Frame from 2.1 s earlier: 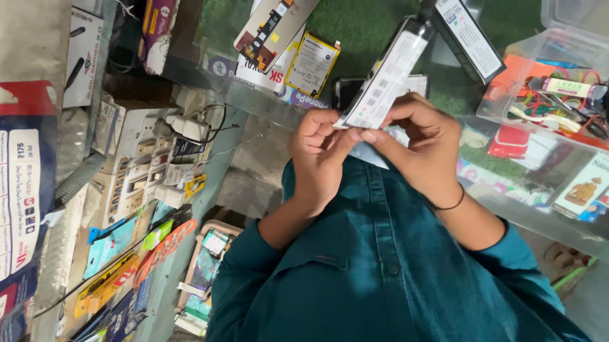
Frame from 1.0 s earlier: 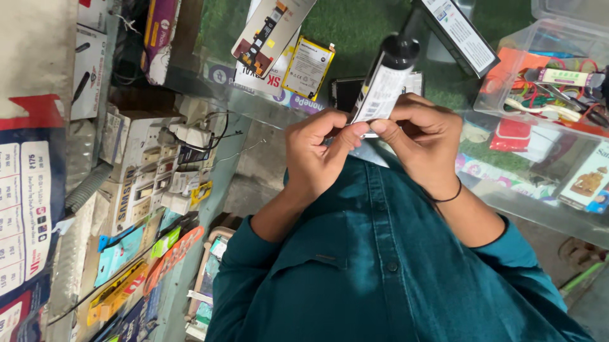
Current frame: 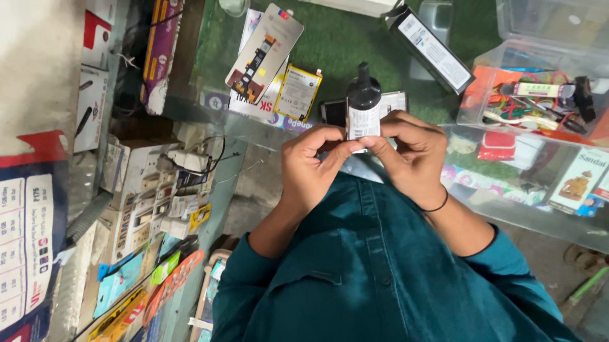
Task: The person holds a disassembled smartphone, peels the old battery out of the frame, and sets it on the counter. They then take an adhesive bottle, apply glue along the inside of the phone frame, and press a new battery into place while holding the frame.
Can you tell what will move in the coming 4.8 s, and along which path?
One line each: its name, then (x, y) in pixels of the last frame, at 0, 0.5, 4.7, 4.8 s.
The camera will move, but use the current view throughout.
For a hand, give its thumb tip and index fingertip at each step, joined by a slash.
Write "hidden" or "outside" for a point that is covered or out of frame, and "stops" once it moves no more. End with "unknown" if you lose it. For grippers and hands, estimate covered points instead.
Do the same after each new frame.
black glue tube with white and yellow label: (364, 114) (364, 114) (393, 101) (392, 102)
small black glue cap: (364, 73) (362, 77) (402, 59) (400, 59)
left hand: (357, 142)/(352, 139) (357, 141)/(352, 141) (302, 295)/(244, 338) (318, 193)/(281, 187)
right hand: (365, 139)/(367, 134) (368, 138)/(371, 133) (387, 126)/(391, 123) (387, 127)/(390, 124)

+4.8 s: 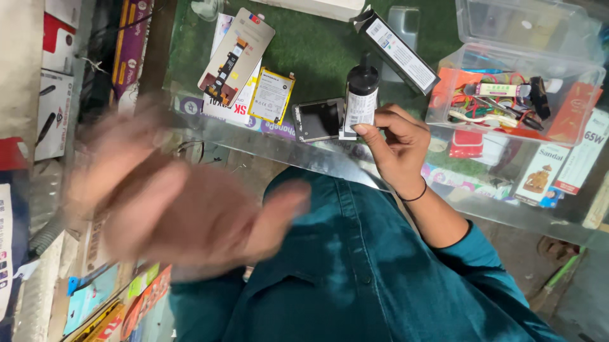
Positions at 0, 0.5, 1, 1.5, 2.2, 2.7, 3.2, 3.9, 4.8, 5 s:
black glue tube with white and yellow label: (361, 102) (363, 102) (340, 109) (350, 117) (344, 117) (340, 114) (336, 117) (384, 105) (393, 104) (398, 103)
small black glue cap: (366, 60) (371, 65) (292, 108) (296, 115) (285, 107) (285, 103) (273, 107) (257, 94) stops
black and silver smartphone frame: (335, 119) (335, 119) (335, 119) (335, 119) (335, 119) (335, 119) (335, 119) (335, 119) (321, 121) (324, 127)
left hand: (278, 187)/(236, 179) (344, 132)/(338, 128) (328, 122)/(311, 88) (321, 123)/(325, 99) (315, 110)/(310, 106) (298, 100)/(300, 88) (306, 110)/(282, 92) (269, 91)/(264, 84) (317, 151)/(314, 97) (314, 152)/(318, 106)
right hand: (358, 126)/(361, 123) (355, 128)/(358, 124) (362, 116)/(367, 108) (372, 115)/(370, 97) (367, 118)/(368, 114) (366, 116)/(368, 113) (366, 120)/(370, 117) (403, 116)/(408, 116) (413, 116)/(419, 116) (417, 115)/(422, 115)

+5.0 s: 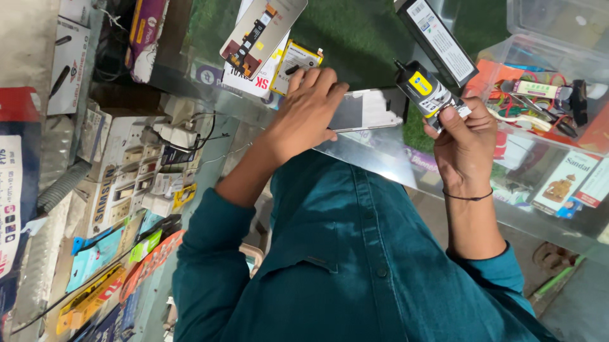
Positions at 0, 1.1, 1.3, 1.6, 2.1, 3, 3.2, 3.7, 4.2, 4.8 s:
black glue tube with white and yellow label: (429, 94) (476, 109) (492, 126) (495, 165) (465, 189) (445, 181) stops
black and silver smartphone frame: (363, 109) (335, 184) hidden (341, 205) (347, 205) (355, 203) (355, 203) (351, 205) stops
left hand: (333, 137)/(343, 88) (335, 129)/(350, 106) (289, 110)/(373, 117) (305, 104)/(402, 122) (313, 104)/(414, 121) (330, 102)/(422, 122) (330, 103)/(422, 122) (328, 104)/(419, 125) stops
right hand: (448, 109)/(453, 109) (499, 128)/(493, 128) (516, 149)/(511, 148) (519, 178)/(542, 180) (507, 210)/(525, 201) (482, 221)/(508, 199) (479, 217)/(505, 197) (481, 211)/(509, 197) (484, 219)/(510, 196) (487, 231)/(505, 202)

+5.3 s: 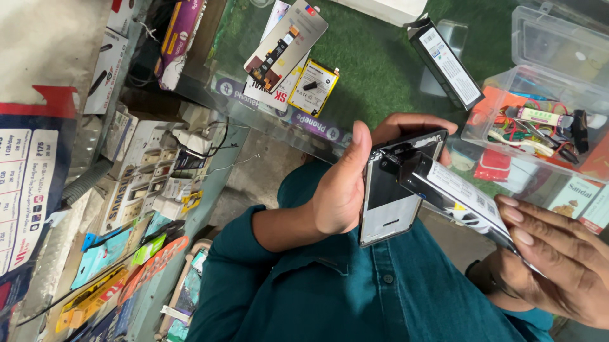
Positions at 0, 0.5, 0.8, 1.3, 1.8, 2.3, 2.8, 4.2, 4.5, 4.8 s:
black glue tube with white and yellow label: (459, 200) (462, 201) (464, 201) (466, 203) (468, 204) (474, 203) (477, 202) stops
right hand: (499, 254)/(517, 225) (501, 251)/(525, 227) (502, 256)/(526, 229) (506, 261)/(525, 229) (510, 260)/(528, 229) (510, 265)/(526, 227) (520, 256)/(534, 226) (520, 252)/(536, 228) (524, 249)/(542, 227) (527, 250)/(545, 226)

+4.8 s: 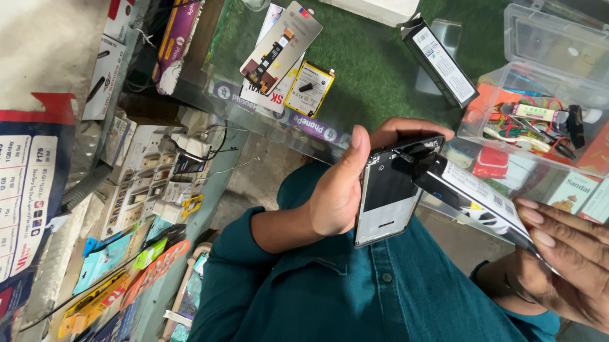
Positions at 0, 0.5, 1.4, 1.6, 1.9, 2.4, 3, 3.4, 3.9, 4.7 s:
black glue tube with white and yellow label: (477, 201) (488, 204) (459, 186) (457, 187) (457, 188) (456, 189) (457, 188) (455, 189) (455, 190) (453, 195)
left hand: (356, 122)/(429, 146) (356, 113)/(431, 143) (360, 100)/(439, 134) (359, 101)/(441, 137) stops
right hand: (523, 248)/(541, 224) (542, 220)/(564, 221) (505, 210)/(529, 210) (492, 210)/(521, 209) (496, 214)/(526, 207) (497, 226)/(524, 212) (498, 213)/(527, 208) (499, 226)/(526, 214) (495, 234)/(522, 211) (491, 234)/(518, 210)

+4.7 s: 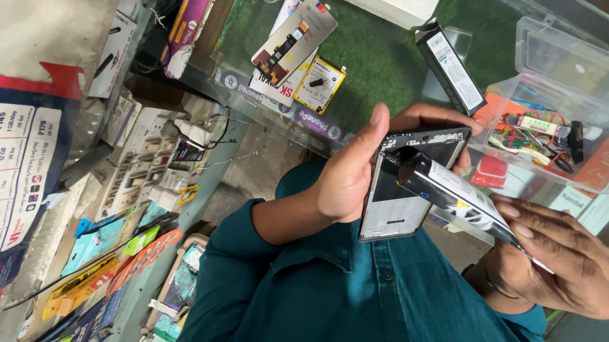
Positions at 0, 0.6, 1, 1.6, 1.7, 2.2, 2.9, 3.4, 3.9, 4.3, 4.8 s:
black glue tube with white and yellow label: (457, 199) (457, 200) (455, 200) (452, 202) (452, 203) (450, 205) (449, 205) (448, 206) (446, 207) (445, 208) (438, 217)
black and silver smartphone frame: (407, 185) (408, 184) (408, 183) (406, 182) (406, 182) (406, 180) (407, 176) (408, 172) (408, 168) (409, 165) (401, 172)
left hand: (376, 101)/(452, 139) (376, 99)/(452, 138) (375, 98)/(450, 136) (370, 97)/(447, 136) (370, 97)/(447, 135) (370, 95)/(446, 134) (371, 88)/(446, 128) (371, 86)/(445, 122) (370, 81)/(444, 118) (371, 80)/(446, 115) (357, 82)/(438, 118)
right hand: (492, 238)/(520, 217) (488, 245)/(514, 220) (494, 245)/(520, 221) (492, 244)/(519, 223) (494, 245)/(521, 225) (492, 249)/(518, 227) (493, 247)/(517, 227) (495, 249)/(518, 229) (495, 251)/(513, 228) (489, 256)/(506, 231) (481, 266)/(500, 241)

